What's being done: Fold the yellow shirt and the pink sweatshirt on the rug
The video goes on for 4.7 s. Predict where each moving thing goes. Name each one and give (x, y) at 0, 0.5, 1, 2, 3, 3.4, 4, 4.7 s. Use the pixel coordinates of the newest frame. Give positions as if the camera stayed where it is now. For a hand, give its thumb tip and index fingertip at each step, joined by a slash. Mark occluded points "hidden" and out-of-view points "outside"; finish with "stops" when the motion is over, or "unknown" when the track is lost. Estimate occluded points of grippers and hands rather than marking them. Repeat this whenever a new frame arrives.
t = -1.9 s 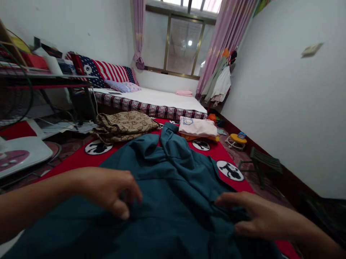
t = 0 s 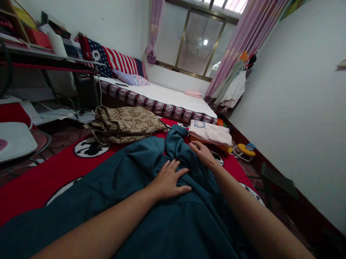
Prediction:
dark teal garment: (165, 201) (171, 211) (163, 211) (166, 208) (163, 199) (161, 194) (162, 202) (182, 204)
left hand: (192, 191)/(190, 171) (171, 154)/(175, 150) (157, 154)/(158, 141) (150, 148)/(148, 146) (124, 242)/(142, 216) unknown
right hand: (189, 146)/(189, 143) (221, 153)/(220, 153) (223, 197)/(223, 182) (211, 170)/(212, 170) outside/(234, 246) outside unknown

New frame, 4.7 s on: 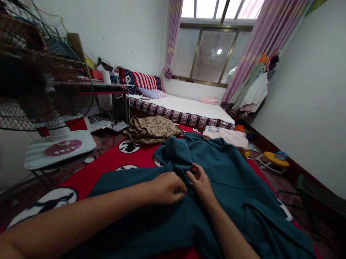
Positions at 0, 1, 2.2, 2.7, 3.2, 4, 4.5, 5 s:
dark teal garment: (197, 193) (194, 196) (195, 193) (187, 189) (183, 190) (185, 185) (180, 186) (187, 196)
left hand: (180, 192)/(184, 194) (165, 172)/(165, 172) (168, 133)/(169, 132) (144, 138)/(141, 142) (152, 146)/(148, 145) (148, 253)/(170, 220) (141, 241)/(169, 243) (149, 238)/(156, 233)
right hand: (186, 171)/(190, 164) (201, 172)/(197, 167) (202, 181)/(198, 183) (174, 197)/(169, 185) (181, 183)/(179, 184) (203, 200)/(199, 192) (283, 250)/(267, 222) (293, 235)/(285, 229)

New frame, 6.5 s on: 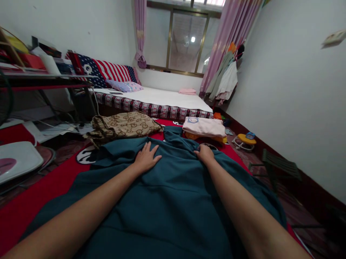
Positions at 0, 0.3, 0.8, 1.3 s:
dark teal garment: (165, 194) (166, 192) (163, 202) (155, 207)
left hand: (160, 156)/(157, 146) (161, 147)/(157, 137) (160, 148)/(156, 141) (121, 152)/(120, 148)
right hand: (196, 151)/(198, 148) (205, 135)/(203, 136) (192, 150)/(192, 144) (205, 175)/(205, 162)

